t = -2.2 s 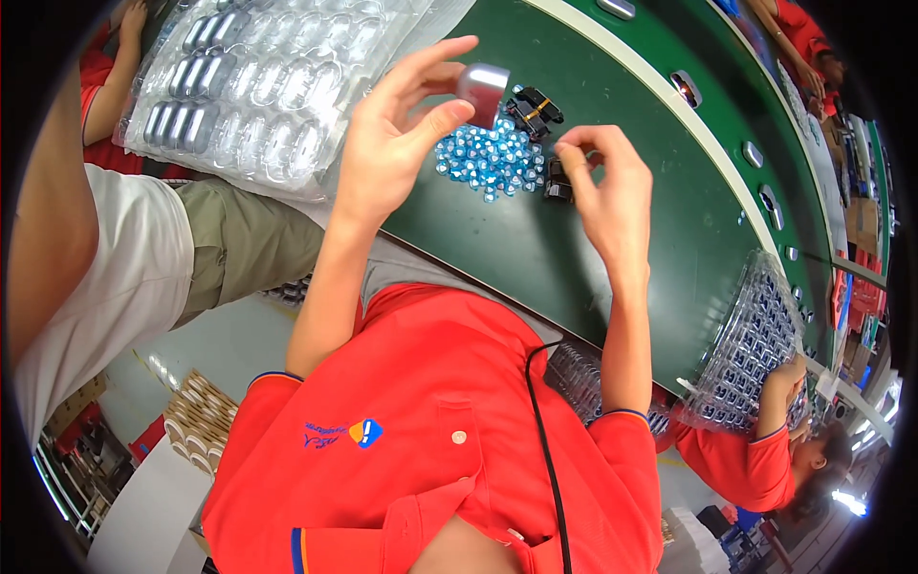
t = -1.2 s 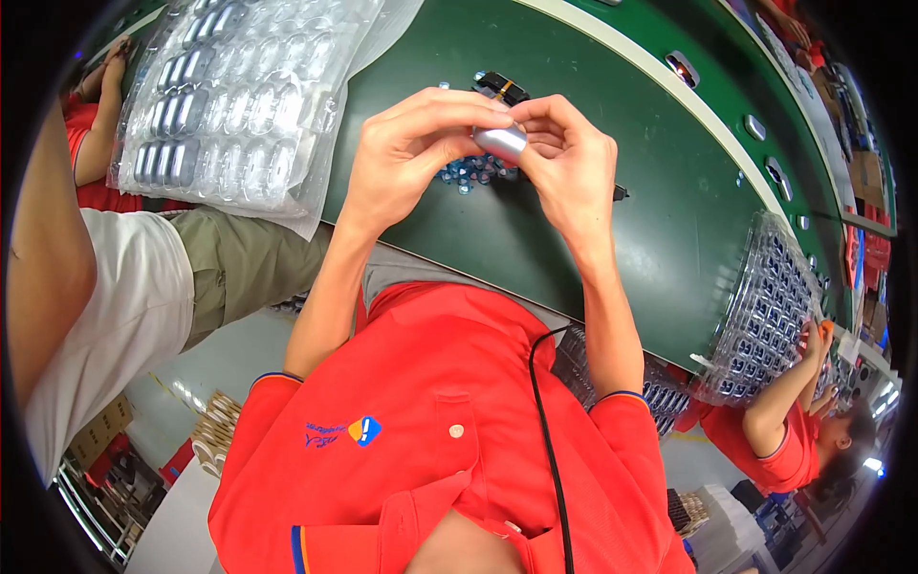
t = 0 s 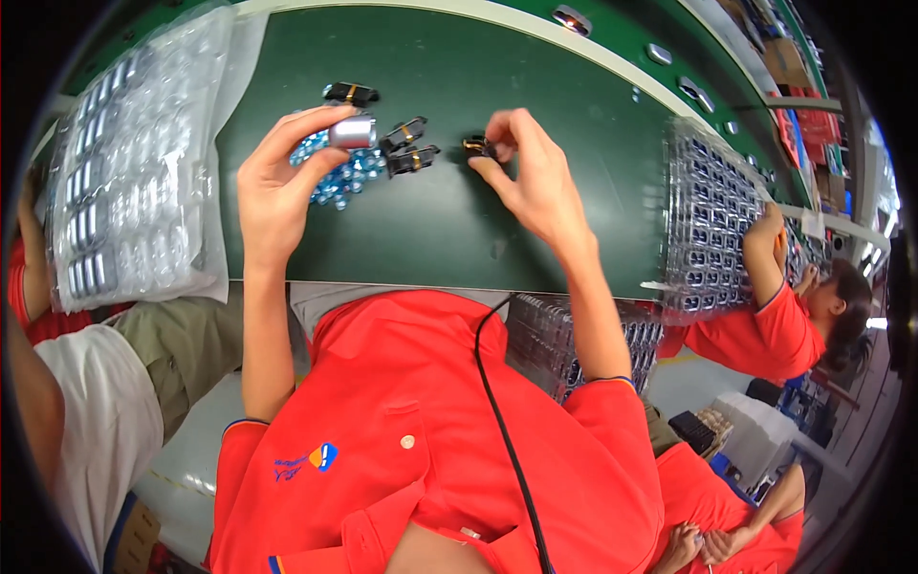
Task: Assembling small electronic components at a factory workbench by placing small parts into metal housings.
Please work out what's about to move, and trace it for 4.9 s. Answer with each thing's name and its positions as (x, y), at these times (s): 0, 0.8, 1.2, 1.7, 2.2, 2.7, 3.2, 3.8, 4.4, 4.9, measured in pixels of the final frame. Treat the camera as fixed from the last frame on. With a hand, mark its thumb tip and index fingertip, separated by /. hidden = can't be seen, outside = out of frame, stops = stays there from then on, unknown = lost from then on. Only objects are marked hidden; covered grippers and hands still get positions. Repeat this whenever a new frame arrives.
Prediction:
silver metal housing: (353, 133) (336, 160) (336, 160) (281, 220) outside outside stops
silver metal housing: hidden hidden hidden hidden hidden hidden (230, 20) (273, 36) (275, 12) outside
black electronic module: (479, 148) (403, 144) (395, 142) hidden hidden hidden hidden hidden hidden hidden
left hand: (343, 151)/(350, 110) (326, 178)/(326, 120) (323, 180)/(329, 128) (260, 245)/(253, 190) (94, 73)/(86, 80) unknown
right hand: (482, 157)/(485, 136) (384, 181)/(389, 132) (373, 189)/(377, 137) (262, 257)/(249, 189) outside (227, 138)/(225, 124) (246, 14)/(247, 10) (266, 7)/outside outside outside

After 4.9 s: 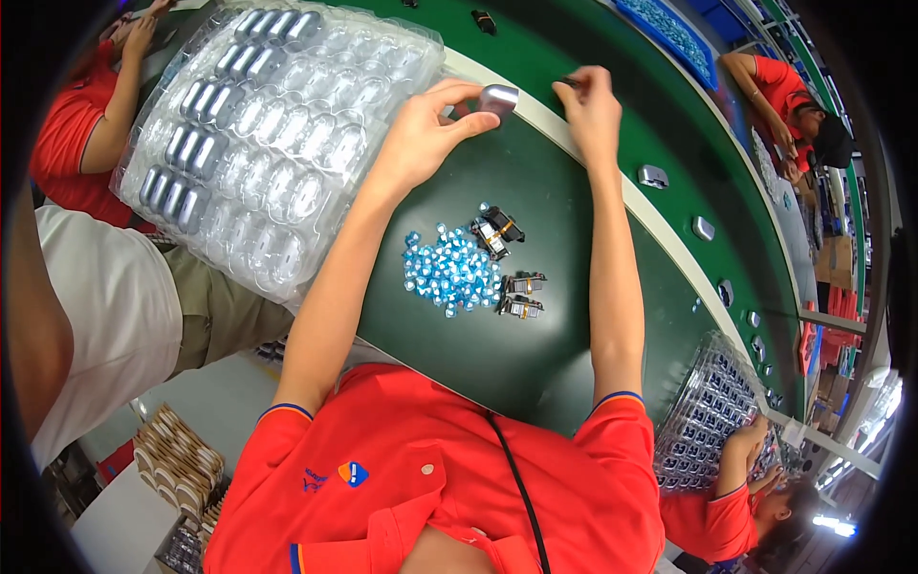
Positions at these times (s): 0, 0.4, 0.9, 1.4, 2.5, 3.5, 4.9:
silver metal housing: (498, 100) (515, 130) (519, 136) (517, 190) (705, 293) stops
silver metal housing: hidden hidden hidden hidden hidden (517, 121) (538, 145)
black electronic module: (572, 85) (567, 137) (538, 141) (530, 206) hidden hidden hidden
left hand: (496, 124)/(489, 98) (514, 144)/(511, 115) (518, 151)/(517, 128) (503, 205)/(518, 175) (290, 61)/(293, 28) (505, 124)/(516, 98) (538, 169)/(536, 143)
right hand: (563, 84)/(571, 78) (573, 147)/(586, 127) (536, 168)/(552, 142) (542, 211)/(491, 183) (428, 258)/(418, 248) (542, 177)/(535, 173) (568, 172)/(560, 165)

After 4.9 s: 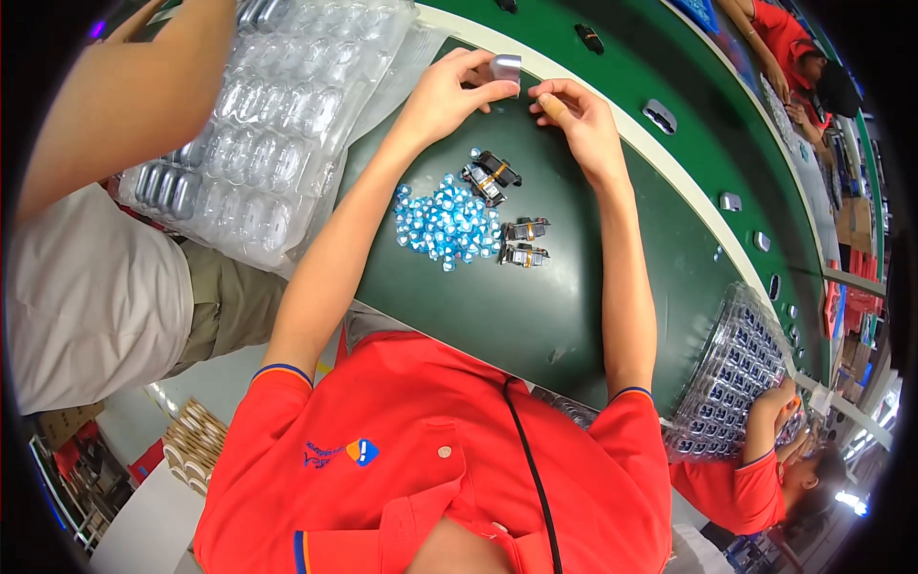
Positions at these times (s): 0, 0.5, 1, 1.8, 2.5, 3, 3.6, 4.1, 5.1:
silver metal housing: (505, 72) (524, 88) (540, 101) (481, 61) (501, 74) (477, 112) (425, 119) (654, 109) (708, 141)
black electronic module: (590, 39) (590, 39) (590, 39) (625, 82) (525, 79) (494, 115) (465, 115) hidden hidden
left hand: (507, 96)/(503, 72) (516, 100)/(528, 77) (520, 104)/(535, 83) (494, 81)/(495, 49) (503, 92)/(503, 63) (498, 128)/(514, 101) (477, 104)/(492, 67) (159, 143)/(155, 127) (480, 78)/(493, 49)
right hand: (541, 95)/(533, 90) (538, 96)/(533, 84) (540, 104)/(526, 91) (627, 86)/(638, 76) (533, 95)/(538, 70) (507, 115)/(484, 103) (501, 94)/(465, 85) (656, 110)/(661, 93) (527, 84)/(517, 78)

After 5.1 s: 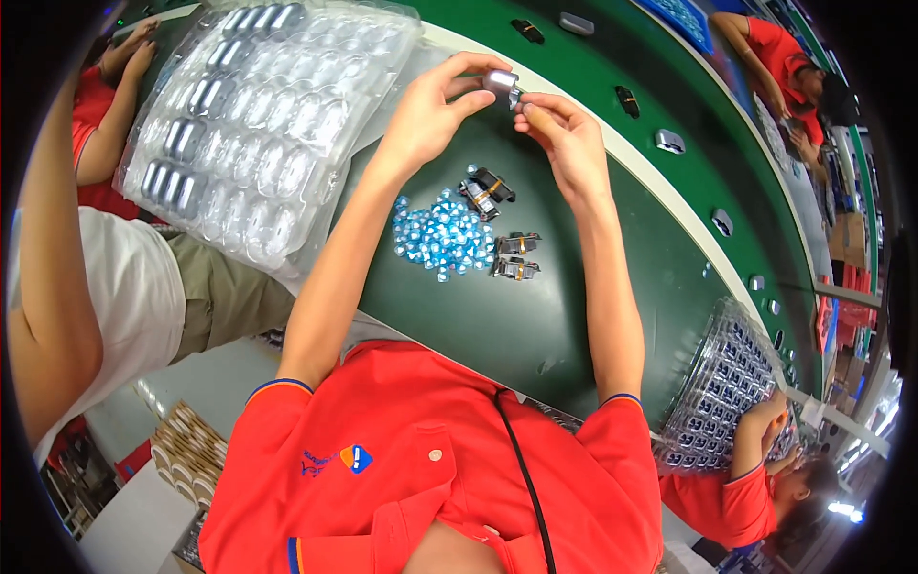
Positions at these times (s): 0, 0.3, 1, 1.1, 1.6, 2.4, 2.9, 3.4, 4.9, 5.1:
silver metal housing: (501, 85) (528, 88) (551, 113) (545, 96) (508, 89) (512, 97) (465, 129) (361, 164) (660, 136) (660, 136)
silver metal housing: hidden hidden hidden hidden hidden hidden hidden hidden (495, 80) (508, 103)
black electronic module: (627, 100) (627, 100) (627, 100) (627, 100) (620, 100) (534, 99) (501, 136) hidden hidden hidden
left hand: (489, 96)/(502, 70) (505, 100)/(519, 75) (515, 116)/(537, 97) (506, 106)/(524, 84) (493, 99)/(506, 72) (499, 100)/(511, 70) (475, 120)/(499, 92) (410, 147)/(436, 103) (485, 82)/(495, 58) (503, 91)/(514, 83)
right hand: (531, 104)/(521, 97) (539, 107)/(536, 95) (538, 115)/(530, 98) (571, 100)/(561, 84) (610, 99)/(622, 91) (533, 118)/(544, 91) (524, 123)/(494, 109) (465, 130)/(450, 119) (536, 100)/(532, 91) (540, 98)/(539, 91)

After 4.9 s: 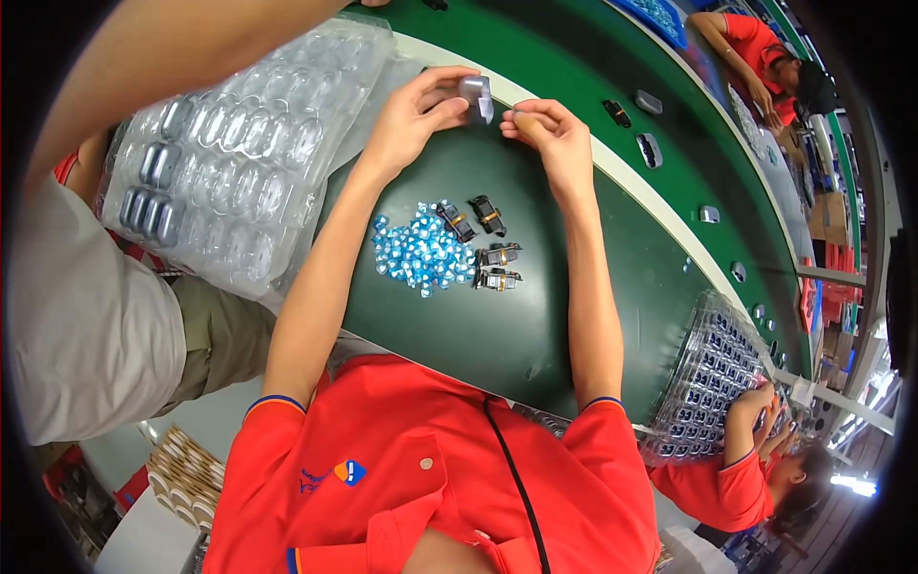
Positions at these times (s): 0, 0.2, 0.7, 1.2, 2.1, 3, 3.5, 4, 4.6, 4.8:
silver metal housing: (476, 98) (493, 121) (492, 143) (512, 142) (470, 128) (491, 156) (486, 192) (570, 147) (596, 197) (596, 197)
silver metal housing: hidden hidden hidden hidden hidden hidden hidden hidden (143, 223) (344, 131)
black electronic module: (615, 112) (615, 112) (615, 112) (615, 112) (581, 134) (506, 189) hidden hidden hidden hidden
left hand: (466, 101)/(475, 74) (485, 109)/(495, 99) (489, 123)/(492, 118) (505, 155)/(519, 120) (474, 129)/(477, 103) (489, 142)/(499, 123) (489, 180)/(515, 148) (162, 274)/(169, 244) (154, 240)/(133, 217) (336, 147)/(334, 102)
right hand: (518, 116)/(514, 106) (523, 114)/(521, 106) (509, 126)/(509, 117) (531, 124)/(524, 116) (589, 132)/(600, 118) (519, 149)/(513, 125) (492, 172)/(464, 165) (573, 130)/(585, 104) (362, 257)/(364, 242) (382, 228)/(386, 216)

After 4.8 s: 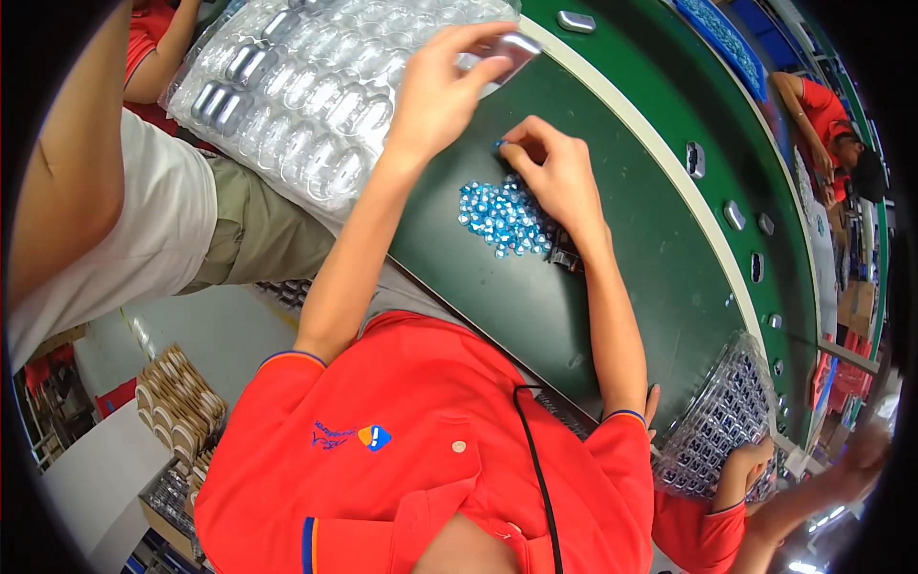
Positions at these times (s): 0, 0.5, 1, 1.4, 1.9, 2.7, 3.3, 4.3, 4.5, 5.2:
silver metal housing: (512, 53) (573, 76) (609, 87) (623, 115) (624, 124) (610, 95) (615, 101) (657, 109) (686, 149) (704, 154)
black electronic module: (576, 194) (576, 194) (576, 194) (576, 194) (576, 194) (624, 141) (594, 99) hidden hidden hidden
left hand: (503, 63)/(510, 30) (559, 81)/(568, 59) (586, 90)/(594, 70) (590, 112)/(608, 96) (592, 123)/(611, 107) (582, 97)/(591, 74) (588, 100)/(594, 79) (493, 95)/(519, 60) (239, 57)/(236, 40) (250, 46)/(250, 15)
right hand: (507, 150)/(512, 142) (578, 119)/(573, 110) (603, 112)/(598, 105) (609, 113)/(604, 107) (616, 144)/(612, 128) (635, 143)/(642, 129) (604, 120)/(619, 104) (653, 117)/(667, 106) (684, 146)/(695, 136) (511, 152)/(496, 143)

